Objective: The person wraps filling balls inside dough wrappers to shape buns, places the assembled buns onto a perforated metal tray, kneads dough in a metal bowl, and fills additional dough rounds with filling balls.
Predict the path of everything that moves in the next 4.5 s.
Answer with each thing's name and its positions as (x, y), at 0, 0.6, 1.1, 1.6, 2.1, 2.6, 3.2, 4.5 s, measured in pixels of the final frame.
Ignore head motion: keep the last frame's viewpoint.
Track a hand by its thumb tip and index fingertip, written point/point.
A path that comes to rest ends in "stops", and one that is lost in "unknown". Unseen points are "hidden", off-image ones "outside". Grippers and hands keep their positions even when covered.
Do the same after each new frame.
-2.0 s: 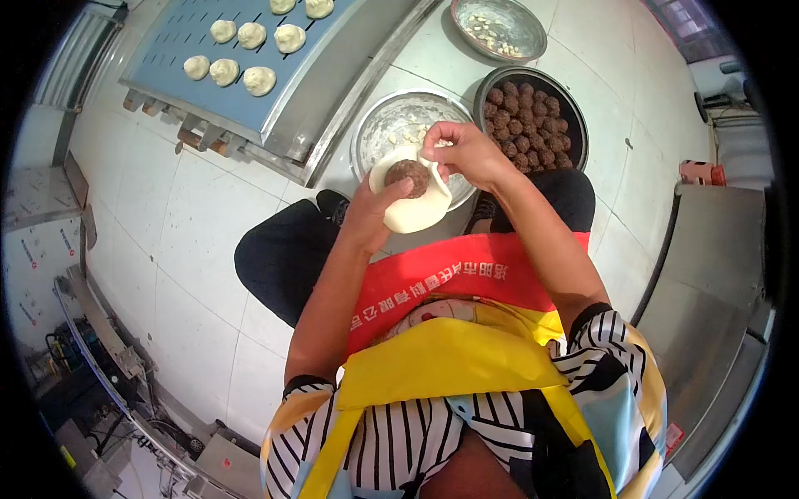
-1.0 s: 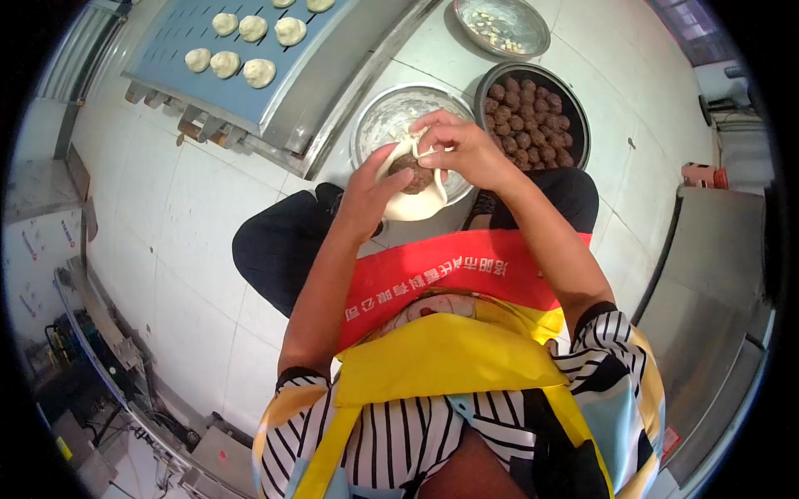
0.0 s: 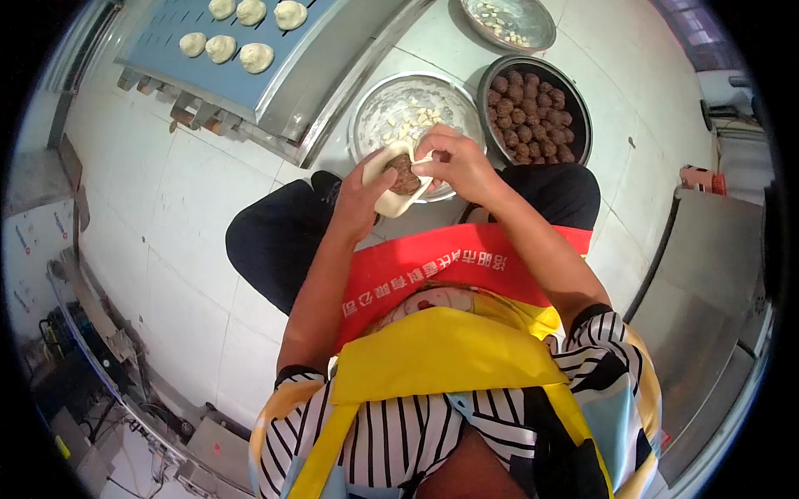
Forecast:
left hand: (394, 172)/(392, 153) (392, 173)/(392, 155) (389, 162)/(382, 146) (391, 168)/(392, 154) (398, 182)/(404, 169) (387, 165)/(385, 152) (391, 167)/(398, 154) (368, 161)/(385, 147)
right hand: (416, 170)/(420, 164) (406, 173)/(409, 165) (409, 172)/(416, 145) (414, 176)/(418, 166) (410, 186)/(409, 177) (397, 181)/(404, 163) (409, 174)/(414, 164) (399, 166)/(404, 160)

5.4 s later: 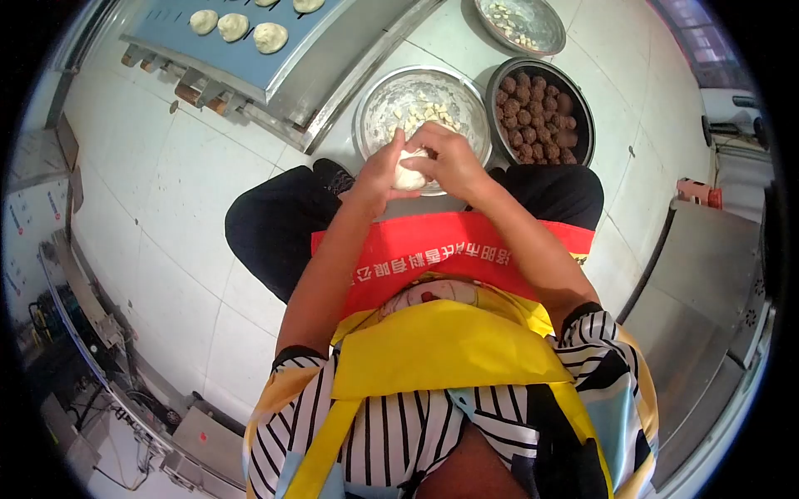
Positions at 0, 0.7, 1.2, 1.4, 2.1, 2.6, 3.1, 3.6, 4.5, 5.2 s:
white dough bun with filling: (409, 171) (420, 169) (427, 158) (429, 150) (426, 155) (426, 146) (424, 157) (424, 150) (417, 150) (408, 151)
left hand: (399, 130)/(411, 144) (414, 126)/(429, 142) (401, 110)/(428, 122) (393, 110)/(427, 113) (414, 111)/(434, 114) (391, 109)/(422, 108) (401, 118)/(427, 127) (394, 117)/(419, 116) (384, 122)/(410, 115) (372, 116)/(405, 122)
right hand: (407, 168)/(406, 145) (404, 161)/(407, 139) (402, 154)/(402, 126) (409, 156)/(405, 119) (410, 160)/(404, 120) (404, 139)/(403, 116) (401, 149)/(399, 137) (399, 145)/(397, 128) (387, 144)/(391, 120) (391, 149)/(398, 97)

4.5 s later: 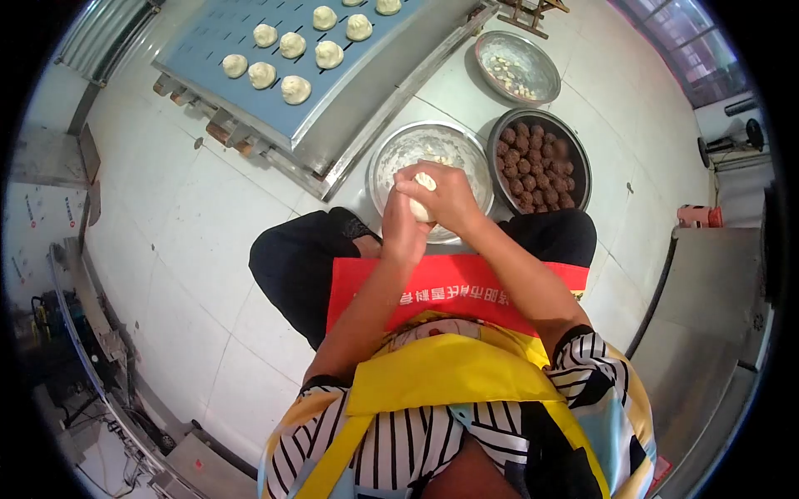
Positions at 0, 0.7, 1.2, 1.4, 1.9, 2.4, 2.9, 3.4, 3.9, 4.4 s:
white dough bun with filling: (422, 197) (415, 199) (409, 206) (411, 182) (409, 169) (415, 185) (417, 181) (416, 188) (423, 189) (431, 173)
left hand: (395, 173)/(417, 167) (385, 168)/(412, 174) (380, 167)/(425, 182) (381, 173)/(416, 161) (413, 184)/(432, 162) (378, 169)/(419, 165) (384, 161)/(402, 156) (383, 162)/(411, 163) (378, 156)/(418, 160) (393, 151)/(433, 157)
right hand: (397, 191)/(401, 171) (400, 195)/(406, 152) (413, 196)/(425, 190) (425, 177)/(430, 168) (431, 146)/(435, 163) (439, 153)/(431, 138) (433, 182)/(441, 168) (429, 186)/(428, 166) (408, 221)/(411, 162) (408, 200)/(419, 157)

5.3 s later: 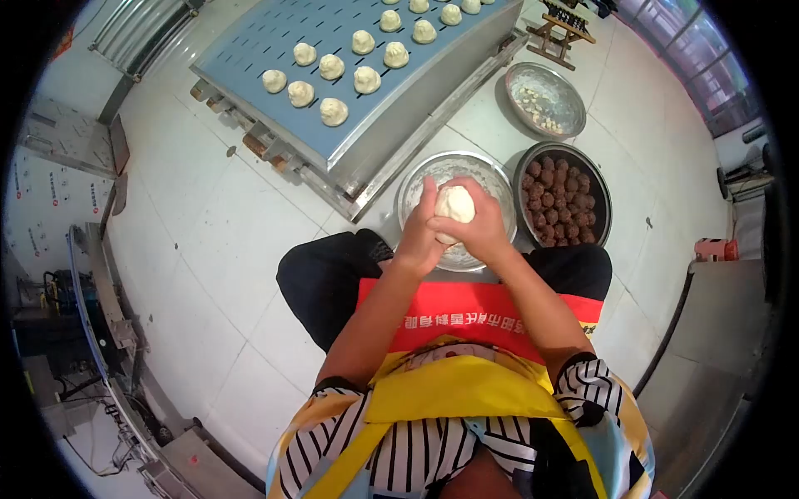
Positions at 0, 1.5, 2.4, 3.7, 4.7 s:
white dough bun with filling: (454, 210) (443, 237) (435, 226) (333, 27) (327, 38)
left hand: (423, 179)/(459, 184) (415, 206)/(447, 204) (392, 193)/(442, 191) (310, 133)/(304, 141) (307, 136)/(302, 142)
right hand: (439, 223)/(446, 181) (428, 264)/(425, 212) (433, 258)/(425, 201) (333, 34)/(333, 19) (336, 41)/(318, 35)

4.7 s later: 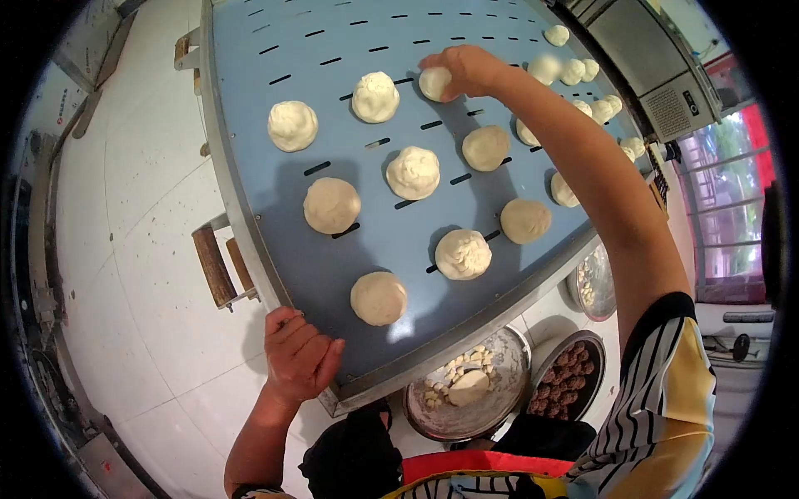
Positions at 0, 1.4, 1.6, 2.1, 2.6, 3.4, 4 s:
white dough bun with filling: (437, 82) (437, 83) (437, 85) (424, 63) stops
right hand: (448, 98)/(422, 65) (427, 101)/(426, 64) (427, 99)/(420, 67) (425, 66)/(454, 40) unknown

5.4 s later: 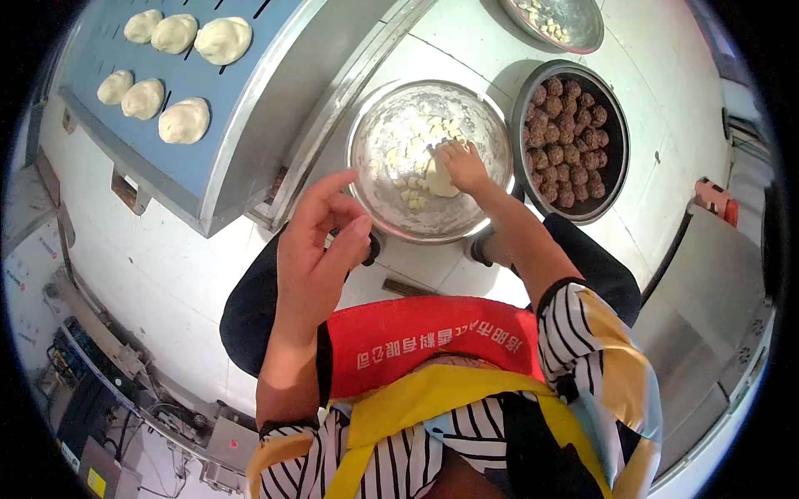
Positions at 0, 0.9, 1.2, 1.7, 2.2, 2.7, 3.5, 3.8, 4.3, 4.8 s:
round dough wrapper: (444, 175) (448, 249) (479, 268) (457, 222) (442, 194) (453, 188) (438, 339) (446, 356) (453, 360) (435, 362)
brown filling ball: hidden hidden hidden hidden (527, 160) (562, 143) (432, 330) (440, 342) (450, 334) (438, 334)
left hand: (360, 222)/(358, 177) (406, 234)/(415, 192) (417, 238)/(419, 202) (406, 195)/(439, 177) (402, 173)/(428, 164) (404, 163)/(441, 155) (430, 348)/(441, 291) (447, 361)/(455, 304) (458, 347)/(457, 298) (447, 348)/(441, 296)
right hand: (448, 161)/(443, 153) (474, 251)/(471, 206) (504, 267)/(492, 231) (475, 220)/(482, 206) (514, 157)/(527, 155) (558, 135)/(557, 136) (483, 281)/(478, 273) (476, 301)/(477, 297) (474, 325)/(480, 315) (455, 335)/(457, 332)

